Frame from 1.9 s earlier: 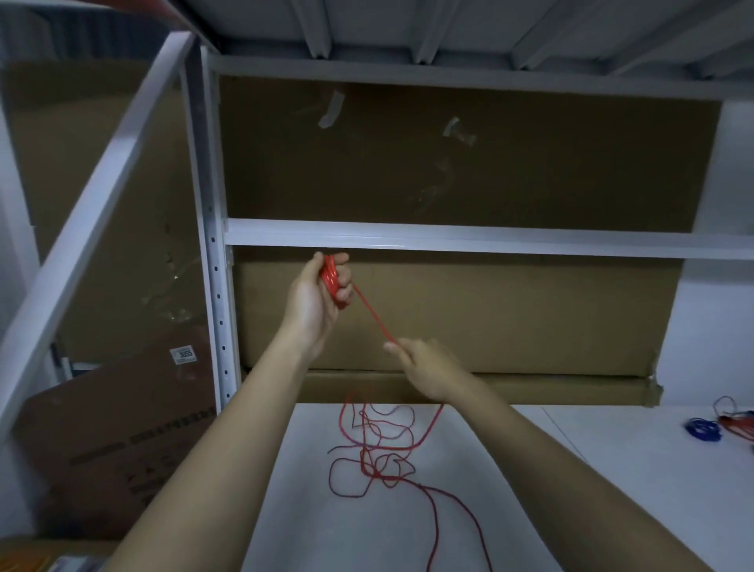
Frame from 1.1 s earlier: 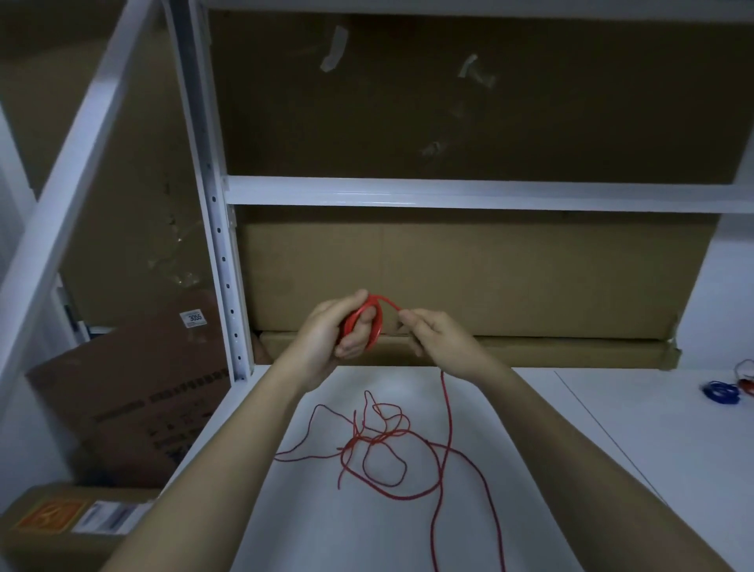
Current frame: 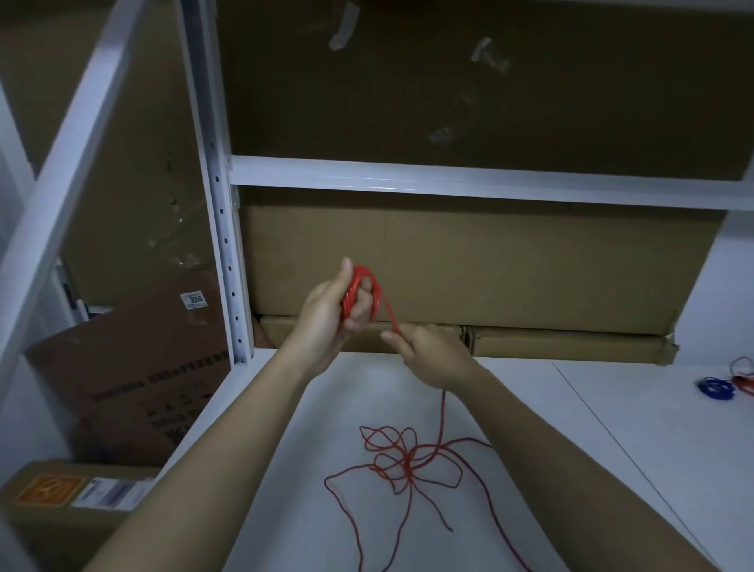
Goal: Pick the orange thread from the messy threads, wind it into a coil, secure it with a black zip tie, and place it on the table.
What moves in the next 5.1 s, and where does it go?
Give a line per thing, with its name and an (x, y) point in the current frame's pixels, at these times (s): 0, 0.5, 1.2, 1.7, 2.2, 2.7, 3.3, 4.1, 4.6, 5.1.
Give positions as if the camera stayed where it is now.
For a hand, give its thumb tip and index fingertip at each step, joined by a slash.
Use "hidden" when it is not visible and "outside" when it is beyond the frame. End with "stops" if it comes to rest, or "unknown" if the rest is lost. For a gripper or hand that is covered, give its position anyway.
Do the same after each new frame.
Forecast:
thick orange-red cord: (365, 292) (364, 310) (398, 279) (390, 236) (380, 220) (345, 272) (347, 311) (365, 310) (383, 277) (344, 257)
thin orange-red thread: (395, 466) (398, 472) (470, 417) (396, 417) (406, 452) (405, 480) (443, 471) (418, 427) (418, 417) (417, 415)
left hand: (354, 260)/(374, 292) (388, 329)/(361, 333) (398, 268)/(374, 293) (392, 241)/(366, 270) (374, 206)/(365, 248) (369, 279)/(359, 293) (341, 274)/(355, 283) (351, 294)/(351, 327) (380, 257)/(387, 295) (368, 252)/(371, 267)
right hand: (383, 331)/(389, 344) (401, 364)/(409, 366) (420, 293)/(433, 311) (424, 252)/(420, 254) (424, 215)/(415, 217) (376, 329)/(369, 332) (375, 359)/(363, 370) (429, 396)/(423, 397) (416, 288)/(409, 298) (363, 329)/(351, 320)

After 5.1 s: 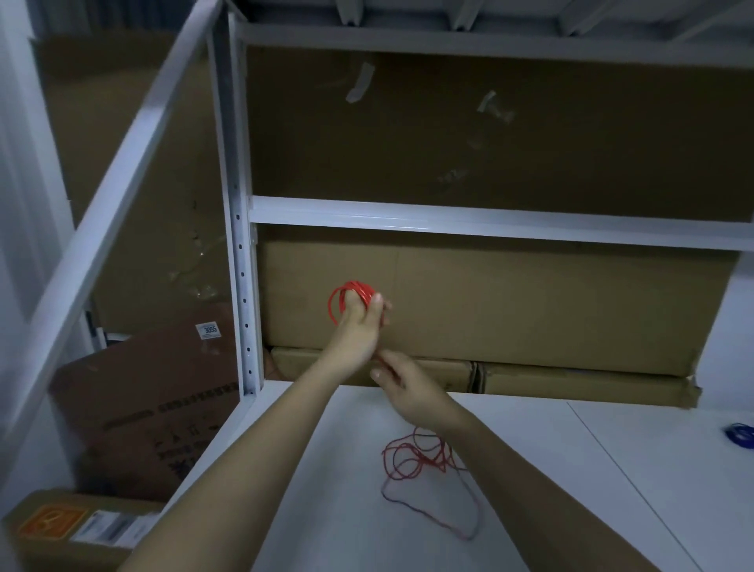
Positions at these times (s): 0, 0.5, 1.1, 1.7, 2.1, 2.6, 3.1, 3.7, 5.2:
thick orange-red cord: (355, 295) (379, 387) (382, 343) (369, 325) (369, 362) (374, 414) (380, 399) (387, 418) outside
thin orange-red thread: (422, 466) (453, 486) (428, 464) (444, 499) (444, 499) (444, 499) (444, 499) (444, 499) hidden
left hand: (378, 291)/(381, 304) (401, 389)/(381, 412) (378, 315)/(380, 348) (354, 291)/(378, 319) (391, 366)/(382, 385) (399, 385)/(382, 423) (373, 350)/(373, 395) (385, 395)/(382, 412) outside
right hand: (372, 366)/(360, 356) (399, 395)/(398, 403) (436, 373)/(428, 388) (420, 375)/(413, 366) (393, 402)/(393, 401) (392, 396)/(392, 397) (389, 388)/(382, 365) (398, 402)/(392, 395) outside

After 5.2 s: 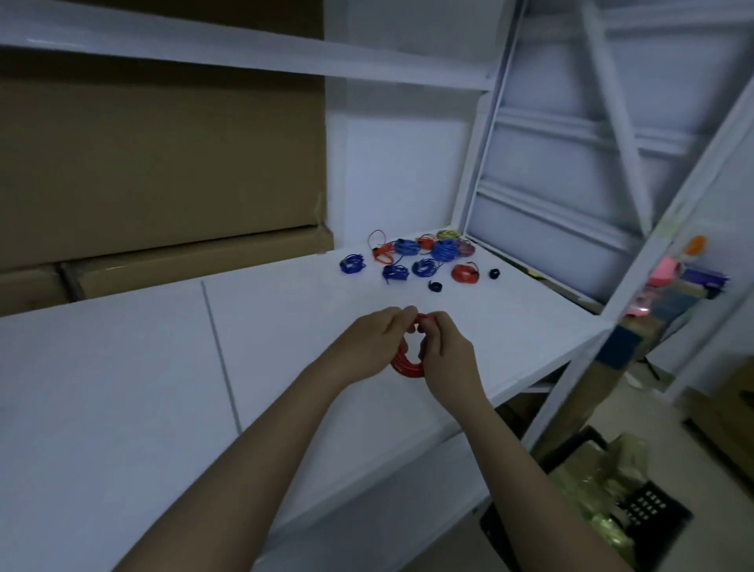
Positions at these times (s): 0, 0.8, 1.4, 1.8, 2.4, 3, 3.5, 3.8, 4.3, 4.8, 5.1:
thick orange-red cord: (411, 351) (472, 291) (469, 295) (467, 292) (461, 287) (474, 286) (471, 287) (470, 288) (471, 287) (473, 293) (469, 298)
black tie: (435, 287) (442, 287) (465, 284) (462, 269) (454, 267) (465, 265) (466, 264) (466, 265) (465, 265) (470, 270) (469, 275)
left hand: (412, 306)/(416, 333) (436, 282)/(433, 287) (453, 282)/(457, 281) (447, 268)/(454, 266) (449, 269)/(453, 269) (459, 266)/(461, 264) (456, 269)/(460, 266) (456, 267)/(465, 265) (464, 273)/(470, 260) (463, 278)/(473, 274) (460, 282)/(463, 271)
right hand: (431, 322)/(415, 332) (473, 275)/(466, 280) (463, 277)/(457, 283) (463, 275)/(455, 279) (466, 273)/(453, 264) (473, 270)/(465, 267) (473, 269)/(461, 270) (473, 269)/(463, 273) (470, 266)/(454, 262) (471, 277)/(459, 266) (468, 279)/(467, 270)

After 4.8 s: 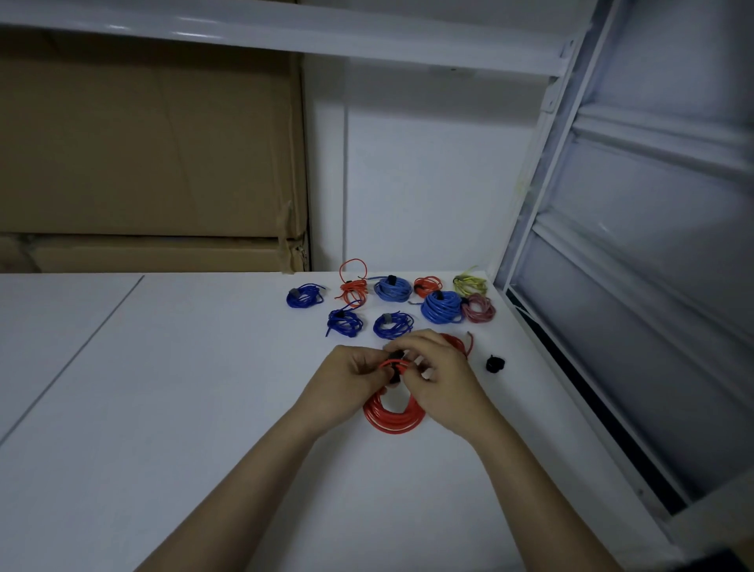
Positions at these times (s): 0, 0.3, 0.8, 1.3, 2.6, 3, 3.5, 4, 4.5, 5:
thick orange-red cord: (394, 399) (389, 402) (388, 399) (377, 392) (373, 378) (378, 394) (400, 398) (391, 381) (389, 375) (389, 375)
black tie: (396, 360) (396, 367) (394, 357) (379, 354) (379, 345) (390, 362) (410, 371) (384, 357) stops
left hand: (389, 368)/(406, 367) (384, 372)/(401, 355) (385, 368)/(397, 344) (379, 359)/(394, 353) (372, 342)/(381, 325) (383, 361)/(394, 371) (400, 375)/(407, 373) (384, 359)/(381, 355) (349, 343)/(337, 323) outside
right hand: (406, 369)/(381, 349) (403, 371)/(393, 359) (393, 346)/(384, 345) (383, 360)/(370, 347) (372, 355)/(370, 281) (379, 375)/(377, 307) (413, 382)/(422, 324) (403, 369)/(405, 355) (411, 341)/(404, 331) (60, 361)/(46, 344)

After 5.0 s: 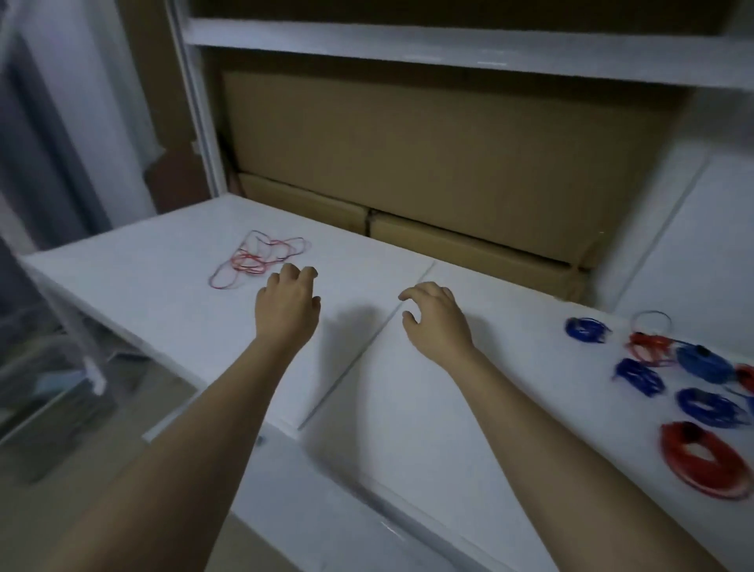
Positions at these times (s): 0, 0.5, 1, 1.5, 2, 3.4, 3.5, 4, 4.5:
thin orange-red thread: (256, 257) (256, 257) (232, 255) (207, 251) (215, 251) (209, 233) (204, 229) (189, 231) (181, 233)
left hand: (314, 295)/(307, 269) (184, 284)/(194, 269) (188, 202)/(170, 211) (175, 165)/(177, 174) (201, 169)/(209, 177) (198, 146)/(191, 166) (182, 116)/(169, 136) (188, 150)/(198, 155) (170, 136)/(183, 138)
right hand: (409, 308)/(402, 293) (221, 277)/(213, 267) (216, 208)/(218, 213) (255, 182)/(255, 191) (205, 193)/(208, 186) (212, 144)/(197, 150) (215, 134)/(207, 144) (160, 161)/(169, 166) (165, 192)/(169, 198)

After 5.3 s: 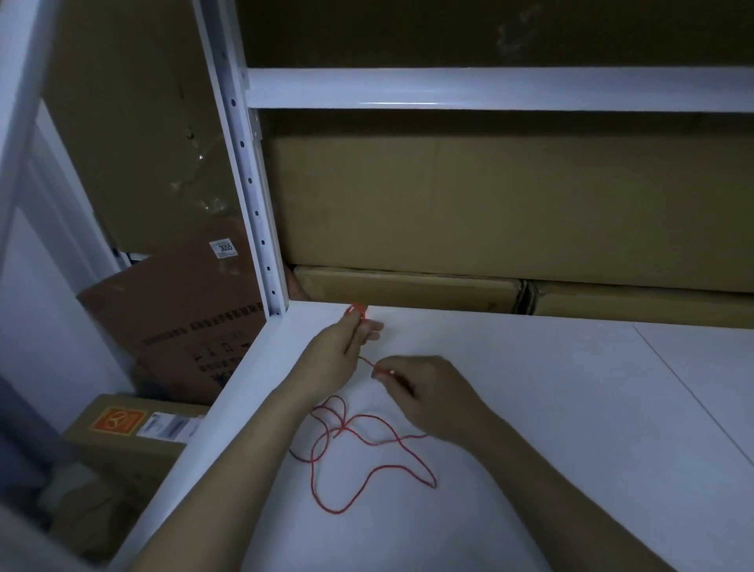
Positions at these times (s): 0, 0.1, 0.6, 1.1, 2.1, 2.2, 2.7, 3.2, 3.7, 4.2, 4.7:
thin orange-red thread: (357, 442) (364, 453) (380, 456) (415, 442) (394, 426) (402, 436) (420, 363) (421, 384) (400, 328) (417, 360) (405, 340)
left hand: (364, 323)/(376, 318) (371, 343)/(386, 353) (353, 294)/(374, 285) (388, 323)/(409, 347) (397, 304)/(419, 304) (408, 325)/(423, 326) (401, 317)/(435, 325) (407, 374)/(402, 405) (399, 312)/(423, 314) (418, 340)/(438, 375) (407, 340)/(420, 338)
right hand: (378, 372)/(369, 370) (392, 344)/(384, 350) (369, 372)/(352, 377) (409, 325)/(394, 337) (408, 383)/(395, 393) (418, 384)/(405, 394) (424, 359)/(410, 374) (454, 357)/(447, 367) (413, 379)/(403, 388) (450, 340)/(445, 353) (415, 393)/(408, 409)

